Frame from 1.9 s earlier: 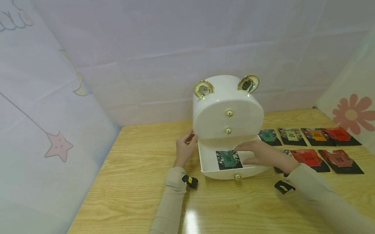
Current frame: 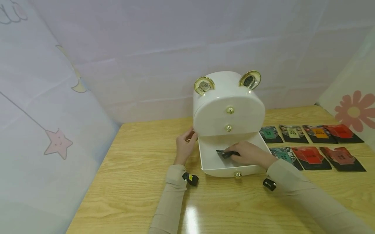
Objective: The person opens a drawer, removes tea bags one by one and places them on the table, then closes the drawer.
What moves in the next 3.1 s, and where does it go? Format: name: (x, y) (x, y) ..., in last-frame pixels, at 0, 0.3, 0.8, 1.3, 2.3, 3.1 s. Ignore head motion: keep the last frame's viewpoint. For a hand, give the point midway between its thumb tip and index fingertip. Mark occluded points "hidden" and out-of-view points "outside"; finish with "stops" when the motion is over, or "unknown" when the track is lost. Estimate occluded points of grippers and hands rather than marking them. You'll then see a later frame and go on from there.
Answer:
green and black tea bag: (227, 154) (230, 155) (232, 153) (238, 150) (263, 143) (316, 139)
right hand: (232, 155) (236, 158) (236, 154) (243, 152) (270, 145) (314, 142)

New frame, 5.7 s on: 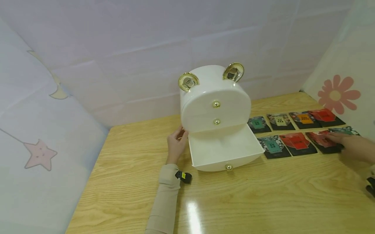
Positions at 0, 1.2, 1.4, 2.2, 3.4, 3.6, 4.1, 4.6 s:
white drawer with gold knob: (224, 150) (224, 150) (224, 150) (224, 150) (223, 147) (223, 147) (222, 145) (222, 142)
right hand: (343, 146) (291, 139) (278, 142) (242, 169) (228, 169) (227, 167) (228, 163) (226, 159)

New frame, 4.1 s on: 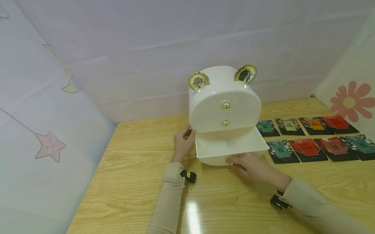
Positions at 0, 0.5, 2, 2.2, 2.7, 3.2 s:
white drawer with gold knob: (230, 147) (229, 144) (227, 139) (227, 139) (226, 137) hidden
right hand: (234, 166) (233, 162) (230, 152) (229, 151) (228, 147) unknown

